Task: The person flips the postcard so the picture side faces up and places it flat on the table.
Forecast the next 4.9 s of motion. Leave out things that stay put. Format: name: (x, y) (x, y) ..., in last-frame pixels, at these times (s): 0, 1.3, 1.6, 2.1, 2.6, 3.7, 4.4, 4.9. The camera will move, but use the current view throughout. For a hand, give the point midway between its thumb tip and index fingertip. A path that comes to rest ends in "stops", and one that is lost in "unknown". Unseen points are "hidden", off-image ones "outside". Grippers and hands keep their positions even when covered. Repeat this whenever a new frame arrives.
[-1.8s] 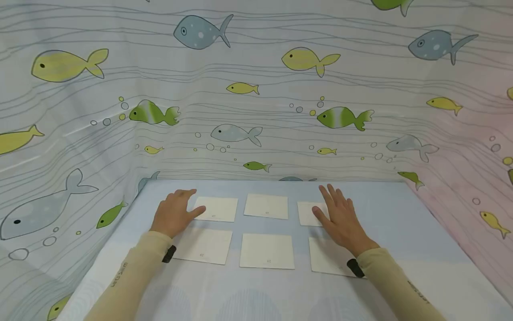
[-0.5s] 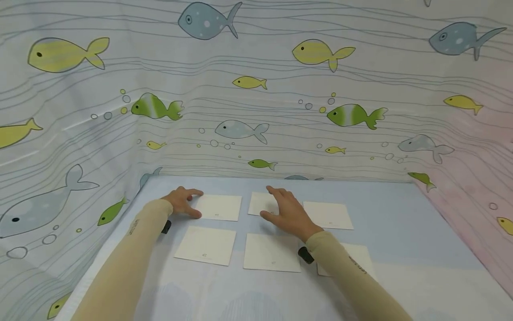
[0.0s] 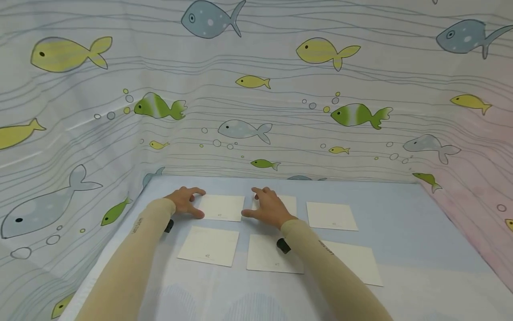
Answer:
white postcard with dark calligraphy: (222, 208) (221, 207) (220, 206) (221, 204) (221, 204) (222, 194) (219, 203) (222, 207)
left hand: (199, 205) (197, 205) (197, 201) (196, 197) (194, 193) (197, 199) (195, 205) (196, 209)
right hand: (242, 202) (237, 206) (237, 204) (236, 198) (235, 194) (230, 202) (228, 210) (228, 216)

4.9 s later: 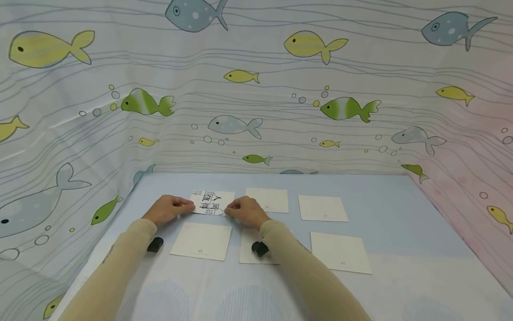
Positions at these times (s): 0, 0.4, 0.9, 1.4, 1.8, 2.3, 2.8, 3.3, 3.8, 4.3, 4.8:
left hand: (188, 206) (188, 207) (204, 199) (228, 195) (241, 190) (245, 197) (246, 199) (245, 199) (240, 192) stops
right hand: (220, 212) (221, 211) (235, 200) (263, 190) (281, 191) (286, 194) (282, 198) (281, 200) (282, 198) (281, 192) (283, 191)

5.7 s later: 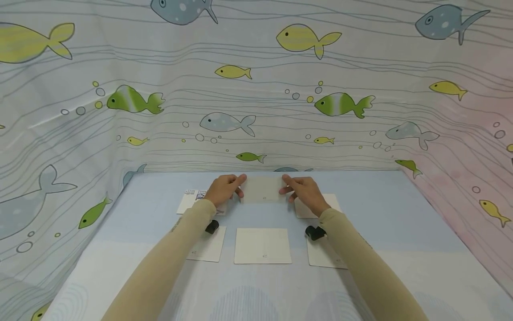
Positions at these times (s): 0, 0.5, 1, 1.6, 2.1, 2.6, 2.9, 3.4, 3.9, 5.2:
navy postcard with white lettering: (263, 189) (263, 186) (262, 191) (260, 196) (261, 200) stops
left hand: (239, 183) (239, 182) (240, 189) (238, 203) (239, 206) (239, 204) (242, 194) (264, 192) (288, 196) (298, 201)
right hand: (278, 183) (278, 183) (276, 192) (274, 203) (275, 206) (275, 206) (279, 199) (296, 197) (313, 196) (330, 203)

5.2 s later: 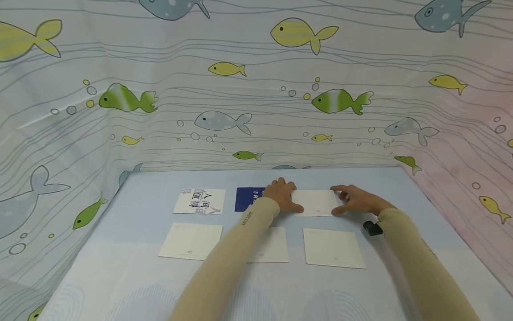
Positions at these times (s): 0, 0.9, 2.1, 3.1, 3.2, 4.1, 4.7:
pink postcard with red lettering: (315, 202) (317, 201) (321, 192) (322, 202) stops
left hand: (295, 199) (290, 194) (298, 186) (303, 206) (303, 208) (301, 210) (299, 205)
right hand: (328, 201) (330, 199) (336, 188) (338, 205) stops

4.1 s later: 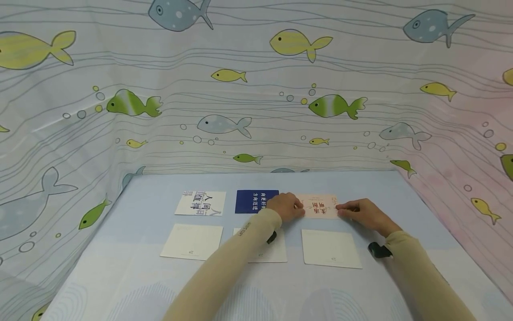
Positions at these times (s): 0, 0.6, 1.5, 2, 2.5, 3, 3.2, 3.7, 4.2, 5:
left hand: (300, 211) (298, 207) (265, 214) (236, 223) (200, 229) (172, 228) (173, 230) (177, 234) stops
right hand: (334, 211) (333, 209) (314, 207) (296, 212) (282, 214) (272, 213) (266, 208) (246, 209) (218, 229) (212, 241)

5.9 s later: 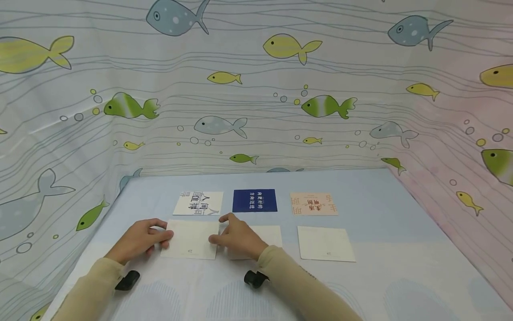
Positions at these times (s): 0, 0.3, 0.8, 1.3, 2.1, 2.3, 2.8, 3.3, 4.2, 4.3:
white postcard with blue circles: (191, 240) (190, 240) (190, 240) (186, 236) (180, 238) (181, 240) (186, 241) (187, 243) stops
left hand: (165, 233) (164, 232) (163, 229) (156, 231) (152, 239) (151, 242) (157, 250) (160, 255) (177, 236) (183, 235)
right hand: (209, 233) (206, 235) (205, 231) (201, 228) (195, 241) (195, 243) (199, 251) (202, 255) (210, 240) (213, 238)

